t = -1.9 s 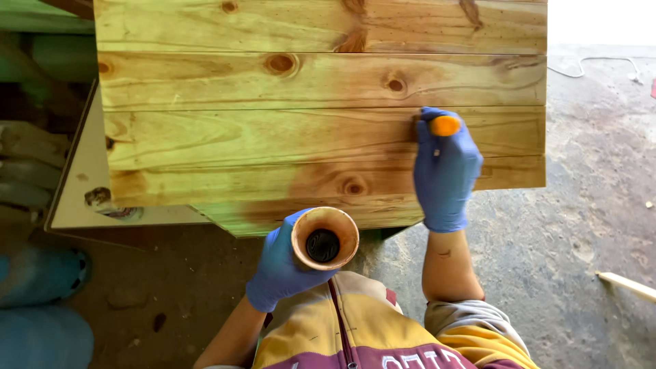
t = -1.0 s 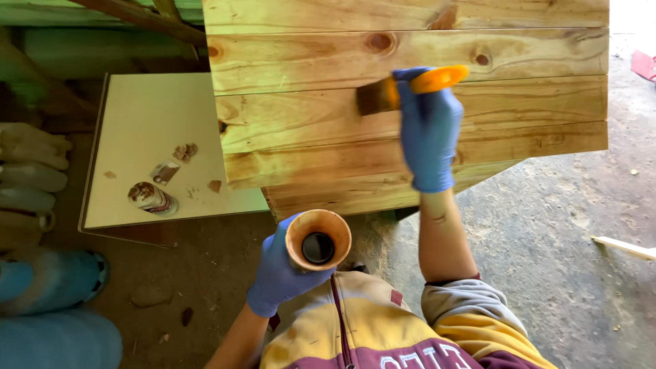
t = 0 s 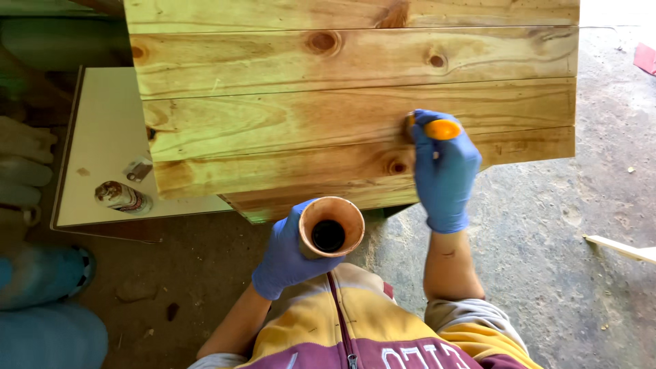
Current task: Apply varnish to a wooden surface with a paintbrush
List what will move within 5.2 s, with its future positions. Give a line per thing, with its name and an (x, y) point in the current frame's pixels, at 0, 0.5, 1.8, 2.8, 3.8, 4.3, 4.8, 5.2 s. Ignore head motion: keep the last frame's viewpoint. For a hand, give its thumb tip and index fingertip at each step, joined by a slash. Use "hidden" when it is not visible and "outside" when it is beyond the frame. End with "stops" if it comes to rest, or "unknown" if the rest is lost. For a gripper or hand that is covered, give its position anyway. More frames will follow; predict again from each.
paper cup of varnish: (331, 229) (254, 235) (222, 236) (211, 258) (189, 249) (187, 237) (173, 217) (172, 224)
yellow-handled paintbrush: (428, 127) (277, 141) (342, 106) (229, 257) (219, 253) (248, 232) (257, 123) (230, 93)
left hand: (339, 252)/(321, 207) (269, 254)/(247, 215) (236, 259)/(213, 215) (221, 276)/(205, 233) (201, 265)/(181, 227) (199, 257)/(175, 216) (190, 242)/(155, 194) (187, 248)/(162, 201)
right hand: (418, 124)/(416, 119) (263, 137)/(260, 135) (330, 101)/(328, 91) (215, 257)/(213, 253) (207, 252)/(206, 246) (232, 232)/(256, 224) (253, 111)/(257, 110) (224, 80)/(235, 80)

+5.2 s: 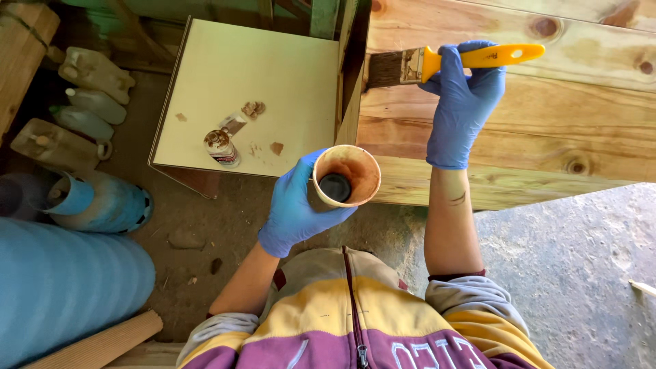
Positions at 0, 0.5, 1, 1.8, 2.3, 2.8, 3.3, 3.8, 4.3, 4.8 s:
paper cup of varnish: (344, 178) (355, 183) (353, 189) (341, 200) (348, 202) (358, 200) (340, 200) stops
yellow-handled paintbrush: (447, 62) (536, 76) (591, 83) (446, 60) (550, 88) (611, 102) (443, 76) (441, 70) (460, 63) (484, 72)
left hand: (357, 203)/(337, 155) (366, 209)/(347, 161) (364, 214)/(350, 167) (353, 224)/(333, 177) (359, 228)/(339, 180) (368, 225)/(348, 175) (352, 226)/(330, 177) stops
right hand: (447, 48)/(459, 50) (541, 65)/(558, 64) (593, 70)/(619, 68) (452, 50)/(463, 49) (553, 76)/(572, 78) (617, 86)/(638, 87) (437, 70)/(441, 72) (443, 58)/(458, 58) (467, 51)/(480, 49) (487, 61)/(503, 60)

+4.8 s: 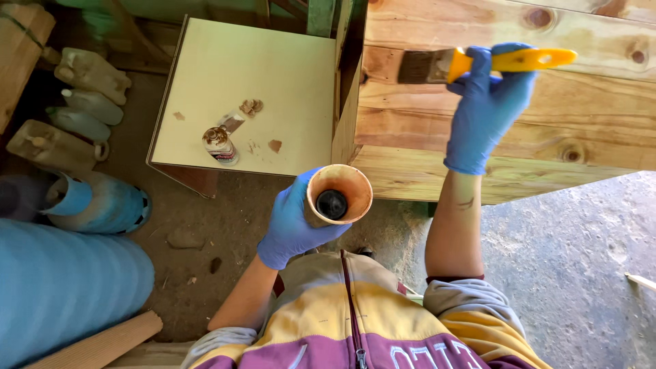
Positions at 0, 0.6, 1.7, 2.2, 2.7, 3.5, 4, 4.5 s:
paper cup of varnish: (338, 196) (343, 197) (346, 197) (352, 196) (356, 196) (396, 198) (415, 198) (373, 193)
yellow-handled paintbrush: (479, 63) (486, 102) (464, 103) (518, 146) (601, 155) (535, 147) (641, 166) (489, 147)
left hand: (352, 220)/(328, 172) (348, 222)/(339, 184) (355, 220)/(340, 180) (362, 221)/(343, 174) (364, 223)/(346, 174) (403, 223)/(389, 179) (422, 223)/(407, 174) (382, 217)/(364, 176)
right hand: (481, 51)/(497, 50) (486, 86)/(508, 90) (469, 93)/(487, 91) (524, 135)/(532, 138) (604, 139)/(616, 145) (533, 137)/(553, 137) (641, 151)/(655, 158) (484, 140)/(492, 139)

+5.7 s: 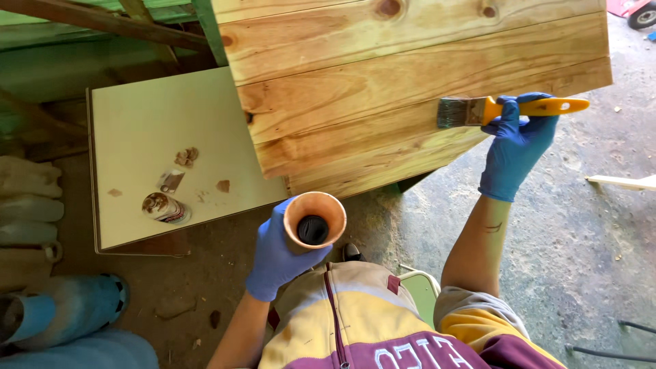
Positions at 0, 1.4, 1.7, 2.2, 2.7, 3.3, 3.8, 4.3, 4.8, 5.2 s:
paper cup of varnish: (314, 221) (373, 206) (344, 199) (294, 161) (241, 75) (213, 72) (218, 75) (204, 86) (204, 93) (212, 94)
yellow-handled paintbrush: (506, 110) (394, 188) (375, 184) (345, 140) outside outside outside outside (330, 9) (380, 21)
left hand: (329, 245)/(301, 201) (389, 213)/(353, 190) (356, 214)/(321, 186) (308, 190)/(269, 143) (262, 109)/(217, 63) (239, 100)/(192, 61) (241, 104)/(200, 65) (229, 115)/(185, 77) (229, 121)/(184, 83) (234, 121)/(194, 84)
right hand: (508, 99)/(520, 100) (386, 195)/(382, 191) (363, 193)/(365, 188) (334, 138)/(344, 127) outside outside outside outside outside (389, 3)/(389, 9)

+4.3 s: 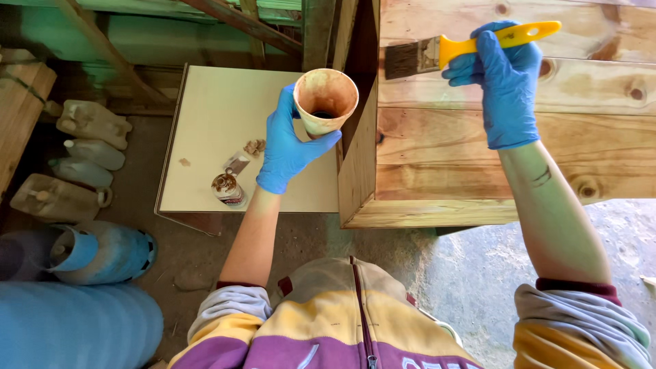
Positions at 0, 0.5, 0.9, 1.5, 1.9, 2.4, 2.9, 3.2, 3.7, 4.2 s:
paper cup of varnish: (325, 100) (323, 106) (328, 109) (332, 116) (330, 118) (351, 121) (387, 161) (406, 182) (446, 191) (448, 181)
yellow-handled paintbrush: (465, 48) (466, 58) (508, 79) (457, 91) (456, 88) (538, 66) (522, 48) (581, 40) (515, 66) (639, 55)
left hand: (338, 131)/(311, 88) (335, 137)/(308, 93) (339, 138)/(315, 95) (343, 148)/(317, 104) (342, 148)/(316, 105) (359, 153)/(336, 104) (398, 197)/(369, 133) (421, 215)/(392, 155) (458, 224)/(432, 164) (460, 209)/(431, 160)
right hand: (482, 32)/(476, 39) (483, 44)/(478, 48) (524, 65)/(522, 71) (475, 79)/(469, 81) (474, 77)/(470, 79) (560, 51)/(559, 57) (538, 31)/(534, 40) (598, 25)/(599, 33) (528, 53)/(531, 54) outside/(647, 48)

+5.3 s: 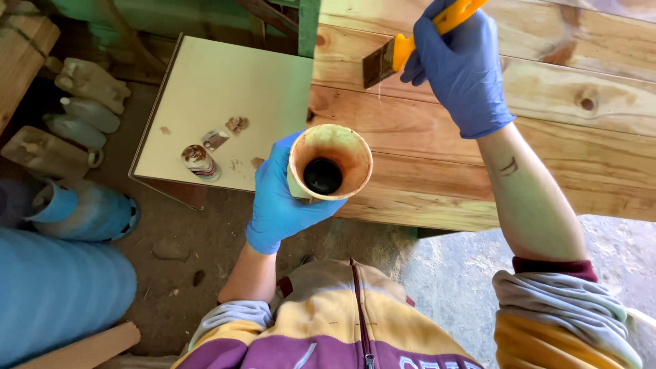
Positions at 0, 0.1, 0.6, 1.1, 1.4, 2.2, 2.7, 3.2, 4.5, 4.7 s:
paper cup of varnish: (329, 164) (343, 160) (427, 154) (437, 161) (393, 168) (374, 158) (406, 152) (383, 156) (420, 161) (444, 164)
yellow-handled paintbrush: (418, 43) (437, 52) (579, 82) (562, 66) (472, 34) (455, 12) (623, 47) (489, 45) (541, 45) (615, 57)
left hand: (347, 192)/(315, 135) (359, 189)/(326, 131) (436, 184)/(413, 129) (447, 191)/(423, 139) (404, 195)/(377, 145) (385, 186)/(358, 132) (415, 182)/(392, 127) (397, 186)/(371, 133) (428, 193)/(408, 139) (450, 196)/(431, 142)
right hand: (426, 33)/(418, 43) (447, 39)/(443, 43) (601, 67)/(596, 75) (573, 48)/(581, 55) (477, 21)/(485, 27) outside/(462, 6) (644, 29)/(633, 40) (492, 34)/(501, 36) (561, 19)/(549, 40) (636, 39)/(610, 77)

